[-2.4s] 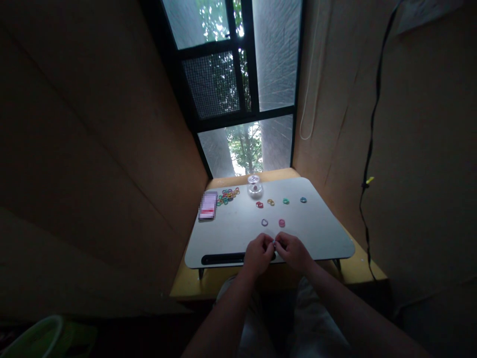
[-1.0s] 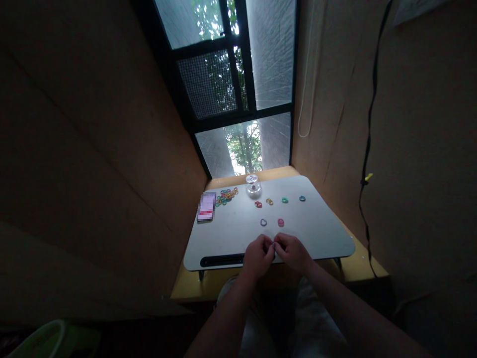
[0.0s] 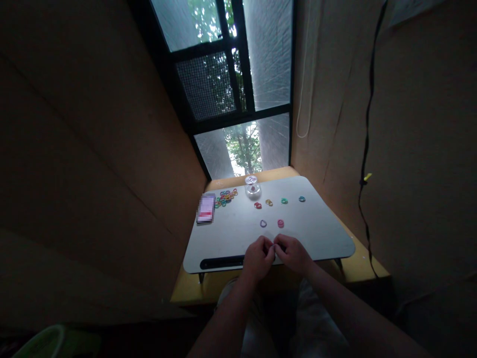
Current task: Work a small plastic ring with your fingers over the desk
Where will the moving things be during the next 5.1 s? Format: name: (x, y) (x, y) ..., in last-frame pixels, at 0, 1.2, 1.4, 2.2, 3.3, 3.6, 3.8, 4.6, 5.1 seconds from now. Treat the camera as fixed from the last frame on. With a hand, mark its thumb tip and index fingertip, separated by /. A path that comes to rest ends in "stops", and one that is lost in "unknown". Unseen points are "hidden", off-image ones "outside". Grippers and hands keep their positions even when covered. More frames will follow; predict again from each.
left hand: (272, 247)/(271, 249) (272, 245)/(271, 247) (272, 244)/(270, 247) (271, 245)/(270, 247) (271, 241)/(270, 243) (269, 239)/(268, 240) (270, 238)/(268, 239) (271, 242)/(270, 241) (270, 242)/(269, 244)

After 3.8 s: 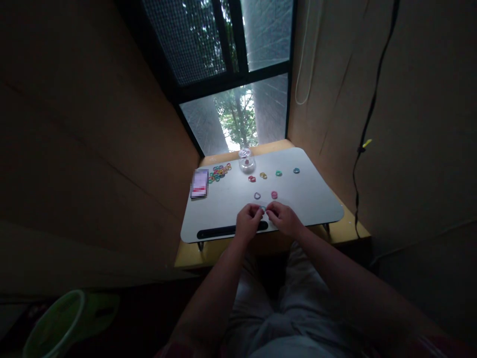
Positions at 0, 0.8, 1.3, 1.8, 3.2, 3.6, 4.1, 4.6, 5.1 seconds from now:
left hand: (263, 209)/(261, 209) (264, 212)/(263, 212) (263, 212)/(262, 214) (261, 210)/(260, 213) (263, 216)/(262, 218) stops

